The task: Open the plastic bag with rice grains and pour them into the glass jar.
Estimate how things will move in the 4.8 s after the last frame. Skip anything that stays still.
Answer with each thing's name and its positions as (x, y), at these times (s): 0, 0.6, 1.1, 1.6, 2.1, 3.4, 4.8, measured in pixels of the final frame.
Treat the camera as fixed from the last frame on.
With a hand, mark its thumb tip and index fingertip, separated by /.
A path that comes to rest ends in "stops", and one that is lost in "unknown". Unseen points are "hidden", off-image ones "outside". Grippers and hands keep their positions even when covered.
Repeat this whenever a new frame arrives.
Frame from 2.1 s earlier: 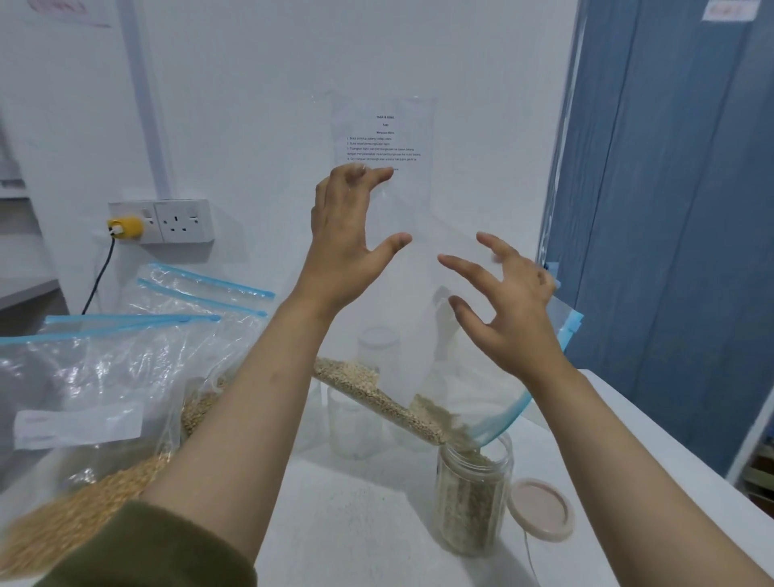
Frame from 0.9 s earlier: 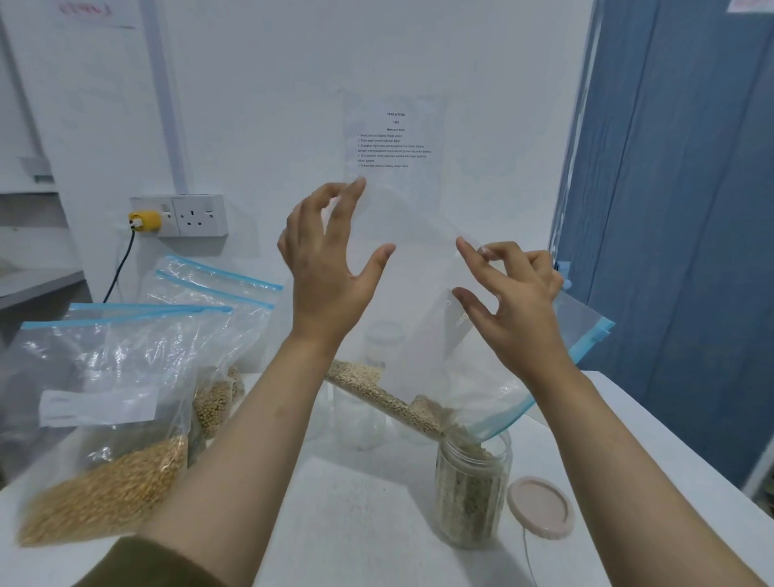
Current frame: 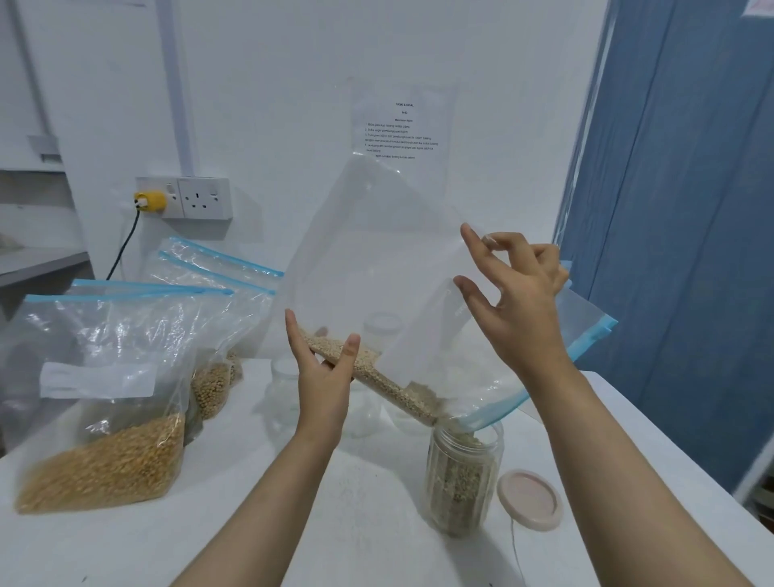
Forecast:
clear zip bag with blue seal: (414, 303) (420, 295) (418, 294) (420, 293) (421, 294) (425, 291) (427, 291)
left hand: (359, 335)/(291, 302) (361, 325)/(290, 292) (362, 324)/(288, 291) (362, 325)/(290, 287) (363, 327)/(290, 288) (364, 325)/(294, 282) (351, 321)/(290, 282)
right hand: (462, 273)/(467, 225) (471, 267)/(478, 218) (469, 265)/(477, 216) (474, 264)/(482, 214) (474, 264)/(484, 214) (486, 260)/(492, 210) (491, 257)/(500, 206)

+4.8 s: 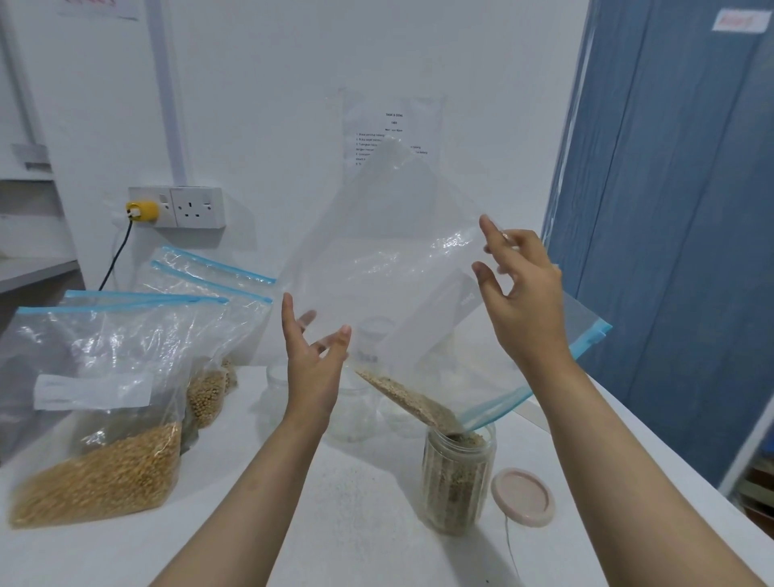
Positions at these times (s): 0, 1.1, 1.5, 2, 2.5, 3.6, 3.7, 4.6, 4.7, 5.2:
clear zip bag with blue seal: (420, 297) (415, 296) (426, 296) (427, 296) (429, 296) (463, 296) (465, 295) (467, 296) (468, 295) (488, 298)
left hand: (346, 327)/(287, 290) (329, 309)/(273, 280) (355, 326)/(308, 287) (349, 321)/(308, 283) (351, 315)/(312, 280) (366, 312)/(348, 274) (367, 311)/(349, 273) (369, 303)/(355, 266) (370, 302)/(356, 265) (419, 336)/(404, 292)
right hand: (480, 264)/(488, 215) (477, 262)/(484, 213) (485, 262)/(490, 219) (488, 259)/(495, 213) (493, 257)/(503, 211) (517, 296)/(528, 253) (520, 293)/(532, 252) (525, 291)/(538, 251) (526, 291)/(544, 252) (549, 305)/(558, 270)

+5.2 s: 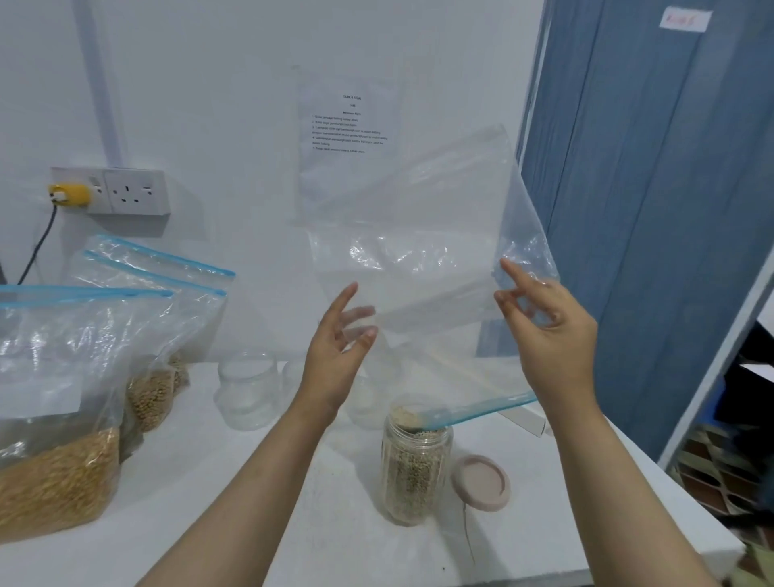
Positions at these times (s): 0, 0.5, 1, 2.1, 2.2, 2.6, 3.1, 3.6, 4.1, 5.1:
clear zip bag with blue seal: (441, 288) (469, 290) (471, 292) (477, 305) (477, 307) (481, 312) (482, 314) (485, 313) (489, 309) (486, 305)
left hand: (374, 328)/(357, 282) (384, 322)/(384, 281) (388, 313)/(384, 268) (398, 309)/(395, 263) (406, 315)/(395, 262) (402, 399)/(416, 351) (411, 374)/(410, 324) (403, 378)/(405, 326) (412, 396)/(417, 328) (425, 394)/(411, 327)
right hand: (501, 295)/(509, 259) (522, 336)/(531, 295) (526, 322)/(530, 283) (525, 329)/(536, 289) (524, 331)/(535, 291) (524, 336)/(539, 297) (524, 340)/(537, 301) (525, 335)/(541, 298) (526, 331)/(549, 292) (520, 331)/(541, 292)

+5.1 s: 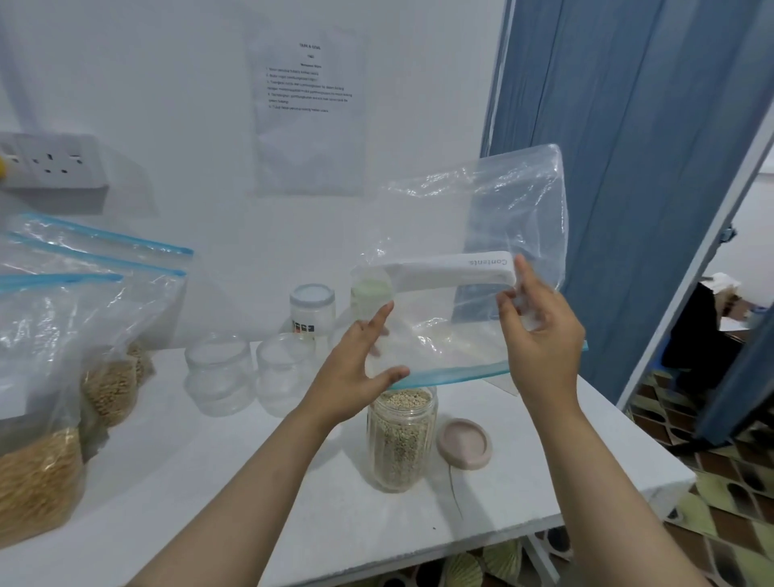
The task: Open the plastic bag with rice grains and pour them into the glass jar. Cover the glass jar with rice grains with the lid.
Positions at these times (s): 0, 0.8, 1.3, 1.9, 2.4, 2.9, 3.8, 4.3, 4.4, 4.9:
clear zip bag with blue seal: (467, 272) (448, 337) (439, 316) (424, 382) (433, 411) (456, 411) (505, 375) stops
ribbed glass jar: (400, 439) (400, 439) (400, 439) (400, 439) (400, 439) (400, 439) (400, 439) (413, 429) (411, 429) (404, 439)
pink lid: (464, 443) (464, 443) (464, 443) (464, 443) (464, 443) (464, 443) (464, 443) (443, 429) (445, 394) (403, 389)
long white box: (472, 353) (472, 353) (472, 353) (470, 357) (479, 350) (481, 357) (497, 358) stops
left hand: (408, 367)/(391, 299) (421, 307)/(431, 291) (437, 293)/(445, 280) (443, 331)/(426, 288) (449, 337)/(429, 299) (480, 344)/(448, 322) (498, 346)/(473, 325) (402, 373)/(395, 353) (394, 374)/(393, 356) (371, 369)/(383, 359)
right hand: (503, 297)/(523, 256) (555, 334)/(545, 309) (555, 265)/(567, 231) (498, 329)/(498, 318) (535, 351)/(542, 338) (549, 358)/(552, 340) (521, 354)/(514, 332) (444, 441)/(440, 402) (442, 396)/(442, 372) (417, 366)/(417, 338)

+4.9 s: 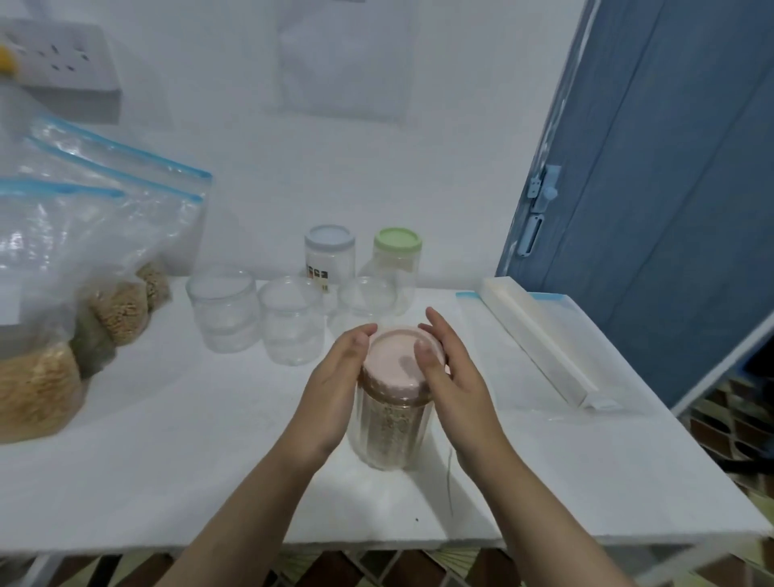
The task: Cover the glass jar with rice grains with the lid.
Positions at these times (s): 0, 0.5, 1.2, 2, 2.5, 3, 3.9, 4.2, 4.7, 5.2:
ribbed glass jar: (392, 420) (394, 421) (393, 421) (396, 421) (316, 224) (231, 223) (238, 250) stops
pink lid: (400, 362) (401, 359) (402, 362) (399, 358) (316, 161) (229, 178) (237, 219) stops
clear jar with dark label: (329, 267) (329, 267) (329, 267) (329, 267) (329, 267) (329, 267) (329, 267) (329, 267) (311, 236) (278, 336)
pale blue lid: (329, 237) (329, 237) (329, 237) (329, 237) (329, 237) (329, 237) (329, 237) (329, 237) (314, 193) (273, 266)
left hand: (362, 333)/(381, 323) (385, 355)/(379, 325) (373, 356)/(379, 337) (374, 348)/(386, 321) (283, 156)/(299, 125) (209, 177)/(221, 164) (226, 199)/(236, 179) (290, 210)/(294, 200) (293, 190)/(291, 174) (226, 272)/(251, 244)
right hand: (417, 340)/(427, 304) (427, 352)/(403, 330) (425, 342)/(414, 341) (423, 341)/(411, 326) (355, 153)/(338, 128) (256, 174)/(248, 165) (275, 187)/(274, 184) (328, 205)/(345, 202) (320, 196)/(347, 174) (279, 266)/(307, 249)

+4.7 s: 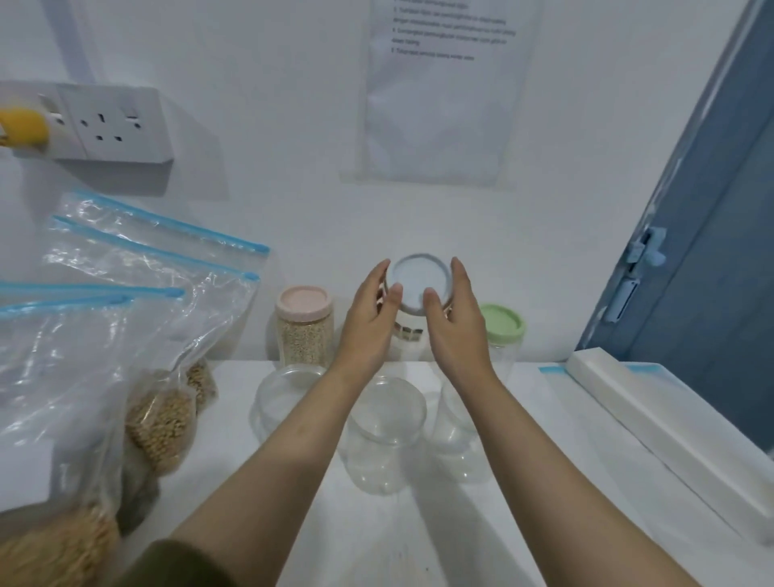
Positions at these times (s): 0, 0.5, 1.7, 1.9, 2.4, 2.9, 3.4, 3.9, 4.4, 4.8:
clear jar with dark label: (412, 333) (482, 576) outside outside outside outside outside outside outside outside
pale blue lid: (420, 282) (479, 463) outside outside outside outside outside outside outside (571, 517)
left hand: (397, 282)/(386, 257) (430, 500)/(433, 423) outside/(440, 544) outside/(445, 561) outside/(438, 568) outside/(451, 571) outside/(458, 573) outside/(450, 565) outside/(456, 573) outside/(385, 534)
right hand: (429, 288)/(456, 257) (522, 491)/(509, 421) outside/(530, 549) outside/(528, 549) outside/(543, 576) outside/(536, 545) outside/(537, 558) outside/(518, 539) outside/(519, 563) (591, 565)/(580, 497)

